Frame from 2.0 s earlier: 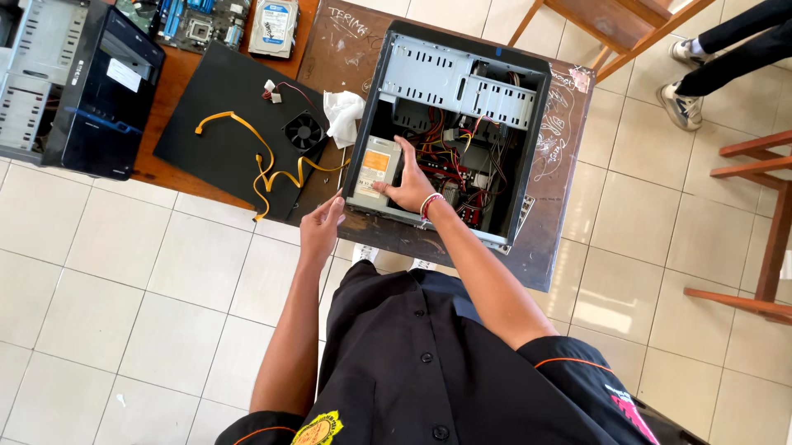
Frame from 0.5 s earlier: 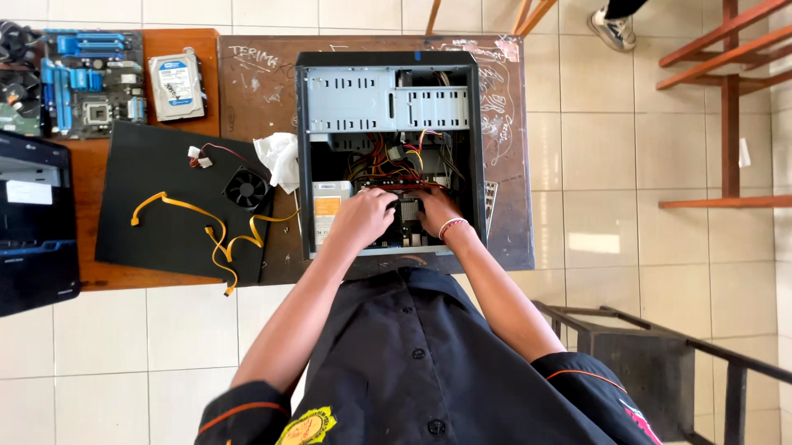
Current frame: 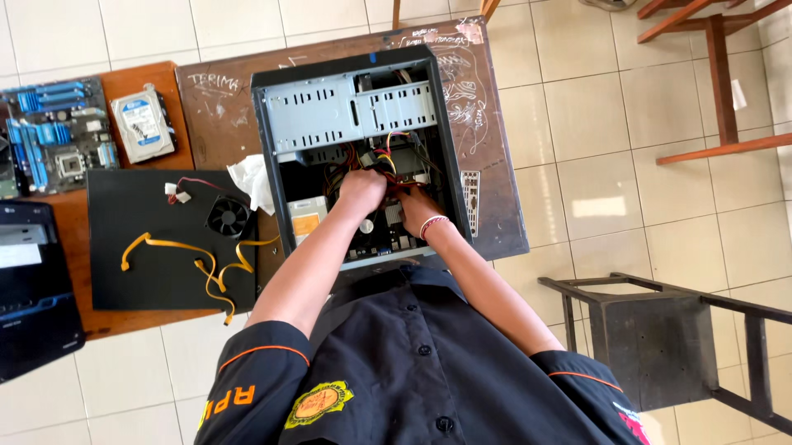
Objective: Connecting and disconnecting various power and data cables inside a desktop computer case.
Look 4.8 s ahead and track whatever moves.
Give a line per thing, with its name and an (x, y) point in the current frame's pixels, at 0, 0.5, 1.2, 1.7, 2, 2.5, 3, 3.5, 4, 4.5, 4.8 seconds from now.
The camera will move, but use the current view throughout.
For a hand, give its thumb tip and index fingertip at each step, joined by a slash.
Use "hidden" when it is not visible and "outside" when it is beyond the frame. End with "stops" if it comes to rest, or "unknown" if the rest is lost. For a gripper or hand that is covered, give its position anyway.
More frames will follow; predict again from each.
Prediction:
bundle of multicolored power supply cables: (381, 171) (384, 168) (375, 173) (366, 173) (362, 172) stops
left hand: (378, 186)/(372, 195) (381, 194)/(384, 203) (364, 193)/(363, 206) (336, 194)/(333, 197) stops
right hand: (400, 213)/(395, 197) (402, 215)/(401, 200) (386, 206)/(384, 203) (377, 205)/(379, 203) (377, 202)/(380, 201) (373, 217)/(378, 207) (374, 217)/(379, 206) (376, 206)/(378, 204) (378, 205)/(381, 205) (376, 206)/(383, 206) (370, 193)/(383, 195)

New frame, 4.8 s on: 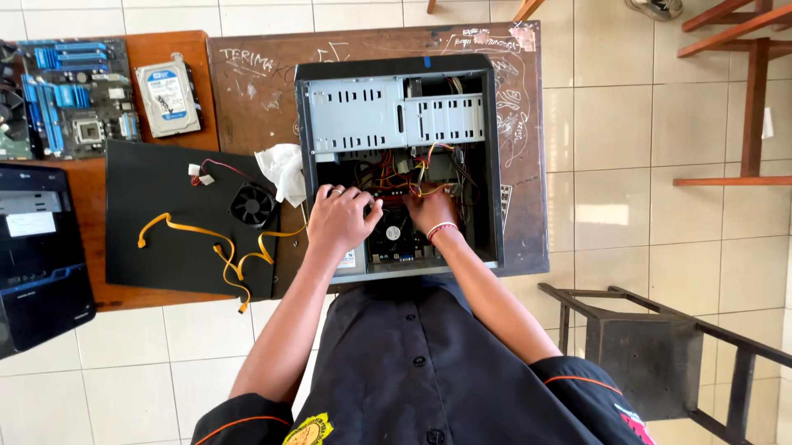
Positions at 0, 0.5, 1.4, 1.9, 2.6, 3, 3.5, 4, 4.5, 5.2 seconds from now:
bundle of multicolored power supply cables: (401, 178) (399, 177) (414, 185) (423, 184) (399, 194) (375, 178) (354, 173) (386, 190) (405, 191) (431, 188)
left hand: (377, 202)/(369, 206) (376, 201)/(368, 204) (378, 201)/(370, 202) (418, 203)/(411, 170) (390, 206)/(386, 196) (382, 178)/(369, 175) (352, 166)/(344, 146) (363, 194)/(372, 192) (399, 192)/(402, 182) (443, 198)/(450, 185)
right hand: (402, 198)/(414, 200) (398, 197)/(403, 191) (395, 220)/(402, 197) (425, 209)/(443, 180) (407, 234)/(409, 200) (383, 225)/(388, 194) (401, 214)/(412, 211) (422, 212)/(422, 201) (406, 222)/(405, 223) (359, 276)/(364, 255)

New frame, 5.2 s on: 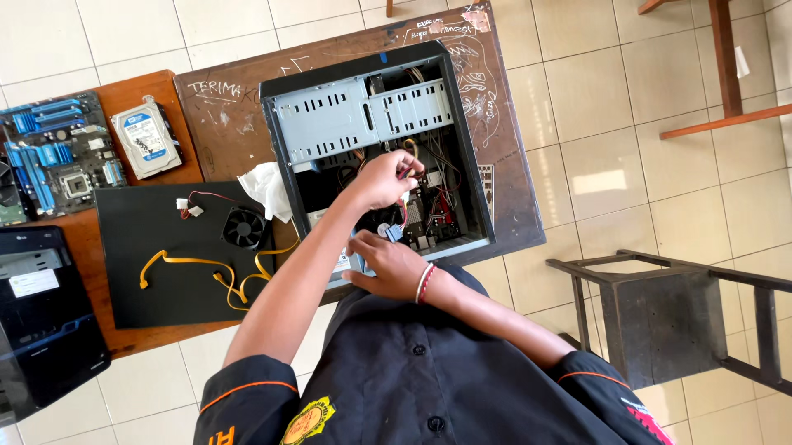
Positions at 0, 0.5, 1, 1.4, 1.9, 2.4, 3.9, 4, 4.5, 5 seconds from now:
bundle of multicolored power supply cables: (403, 179) (388, 204) (372, 202) (379, 187) (378, 191) (374, 196) (351, 172) (350, 174) (370, 175) (383, 177)
left hand: (416, 187)/(421, 173) (381, 207)/(387, 212) (369, 208)/(365, 210) (350, 166)/(357, 159) (362, 216)/(361, 213) (363, 236)/(365, 239) (264, 202)/(242, 191) (259, 200)/(239, 196) (332, 203)/(325, 200) (355, 183)/(348, 184)
right hand: (347, 276)/(348, 255) (375, 248)/(376, 229) (377, 192)/(372, 179) (416, 168)/(380, 185) (462, 150)/(418, 160) (484, 140)/(452, 128) (503, 142)/(469, 133) (502, 142)/(469, 142) (450, 167)/(471, 160) (442, 197)/(448, 187)

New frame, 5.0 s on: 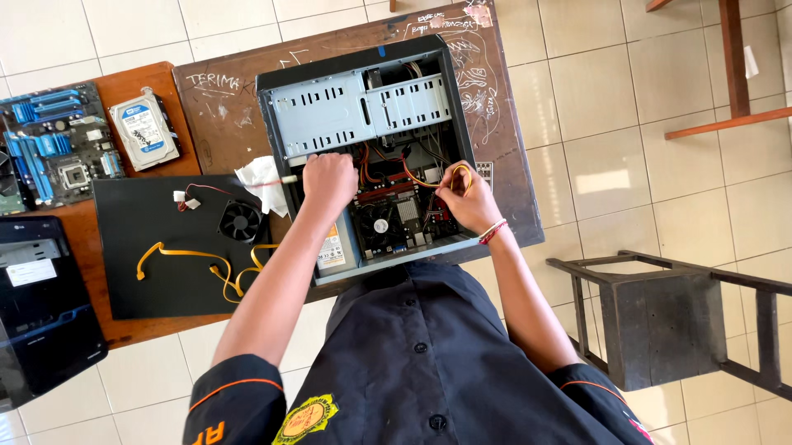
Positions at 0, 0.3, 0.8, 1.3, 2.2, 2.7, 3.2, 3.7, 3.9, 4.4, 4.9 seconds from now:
bundle of multicolored power supply cables: (381, 171) (386, 174) (377, 173) (358, 167) (367, 168) (371, 166) (368, 168) (335, 179) (338, 180) (356, 167) (351, 167)
left hand: (354, 175)/(346, 177) (365, 162)/(361, 154) (366, 170)/(349, 166) (346, 181)/(340, 183) (339, 184)/(344, 185) (374, 182)/(356, 193) (349, 179)/(353, 176) (261, 191)/(266, 188) (272, 187)/(293, 176) (347, 198)/(336, 191) (355, 213)/(342, 205)
right hand: (440, 191)/(446, 181) (440, 197)/(438, 185) (394, 185)/(393, 174) (367, 173)/(367, 168) (382, 164)/(389, 161) (382, 169)/(381, 175) (384, 169)/(382, 167) (388, 165)/(387, 160) (387, 165)/(387, 159) (376, 180)/(361, 161) (356, 219)/(356, 170)

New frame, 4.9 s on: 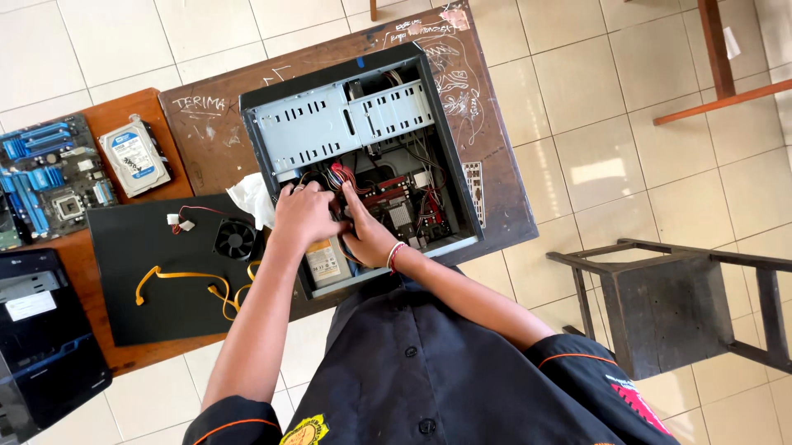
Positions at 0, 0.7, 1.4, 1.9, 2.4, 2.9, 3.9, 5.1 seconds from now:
bundle of multicolored power supply cables: (339, 180) (338, 182) (325, 182) (333, 182) (323, 179) (321, 184) (350, 176) (353, 179)
left hand: (346, 225)/(333, 218) (310, 183)/(313, 175) (342, 210)/(335, 212) (316, 193)/(316, 199) (315, 194)/(312, 203) (350, 203)/(353, 197) (359, 189)/(360, 199) (355, 192)/(352, 197)
right hand: (348, 231)/(343, 184) (404, 204)/(391, 180) (397, 197)/(388, 193) (361, 212)/(362, 203) (335, 208)/(319, 191) (343, 219)/(335, 212) (379, 193)/(381, 187) (380, 192)/(381, 187)

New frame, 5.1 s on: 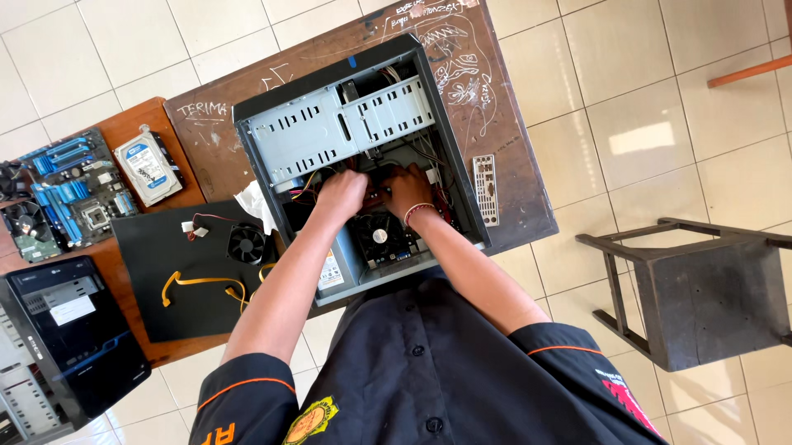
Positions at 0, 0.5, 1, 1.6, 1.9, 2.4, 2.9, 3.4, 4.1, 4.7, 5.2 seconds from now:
left hand: (354, 195)/(352, 200) (347, 188)/(354, 187) (345, 196)/(342, 197) (357, 206)/(344, 200) (357, 207)/(345, 201) (350, 199)/(342, 199) (359, 207)/(344, 198) (355, 204)/(346, 202) (374, 189)/(371, 192) (373, 192)/(367, 194) (370, 196)/(368, 199)
right hand: (381, 193)/(382, 187) (374, 196)/(373, 187) (367, 200)/(365, 189) (367, 198)/(365, 191) (367, 197)/(364, 190) (373, 195)/(367, 188) (375, 193)/(365, 185) (372, 196)/(369, 184) (383, 195)/(387, 185) stops

